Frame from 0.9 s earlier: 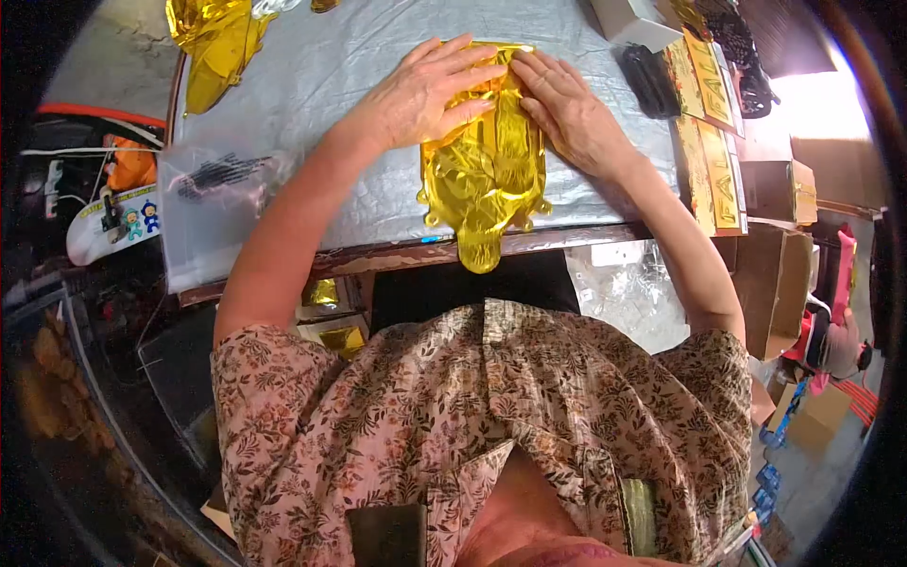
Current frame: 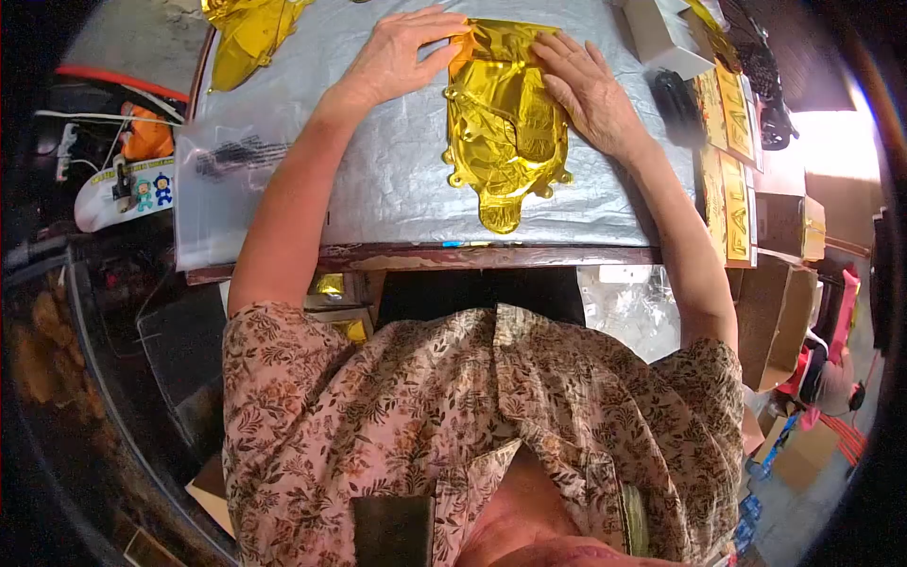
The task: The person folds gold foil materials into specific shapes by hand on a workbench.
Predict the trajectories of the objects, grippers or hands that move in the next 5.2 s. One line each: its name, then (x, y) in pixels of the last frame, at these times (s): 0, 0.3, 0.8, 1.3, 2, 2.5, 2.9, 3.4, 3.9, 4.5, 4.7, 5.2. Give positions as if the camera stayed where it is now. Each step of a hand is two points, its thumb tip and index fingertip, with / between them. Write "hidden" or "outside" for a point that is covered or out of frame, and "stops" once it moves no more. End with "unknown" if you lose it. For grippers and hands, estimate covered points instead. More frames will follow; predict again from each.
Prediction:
gold foil balloon: (506, 116) (504, 119) (505, 118) (505, 121) (504, 123) (508, 109) (509, 111) (508, 113) (521, 117) (511, 70) stops
left hand: (453, 46)/(466, 25) (454, 46)/(469, 28) (450, 47)/(465, 25) (527, 64)/(552, 40) (524, 64)/(549, 48) (527, 54)/(549, 32) (462, 63)/(480, 50) (426, 105)/(463, 84) (479, 134)/(524, 109) (495, 71)/(470, 80) (479, 104)/(464, 86) (471, 108)/(461, 92)
right hand: (550, 78)/(542, 40) (546, 82)/(538, 43) (563, 88)/(552, 51) (572, 84)/(562, 46) (568, 141)/(556, 96) (558, 98)/(550, 58) (560, 105)/(549, 70) (568, 114)/(551, 91) (572, 110)/(552, 86) (561, 98)/(561, 92) (561, 103)/(560, 94) (564, 109)/(564, 96)

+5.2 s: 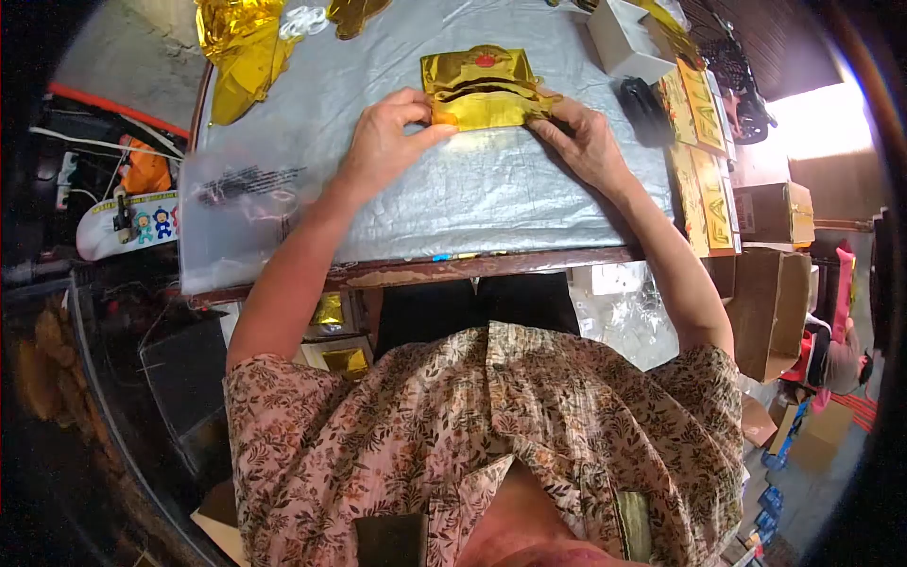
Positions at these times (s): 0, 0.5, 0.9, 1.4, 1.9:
left hand: (450, 131)/(441, 118) (447, 127)/(430, 126) stops

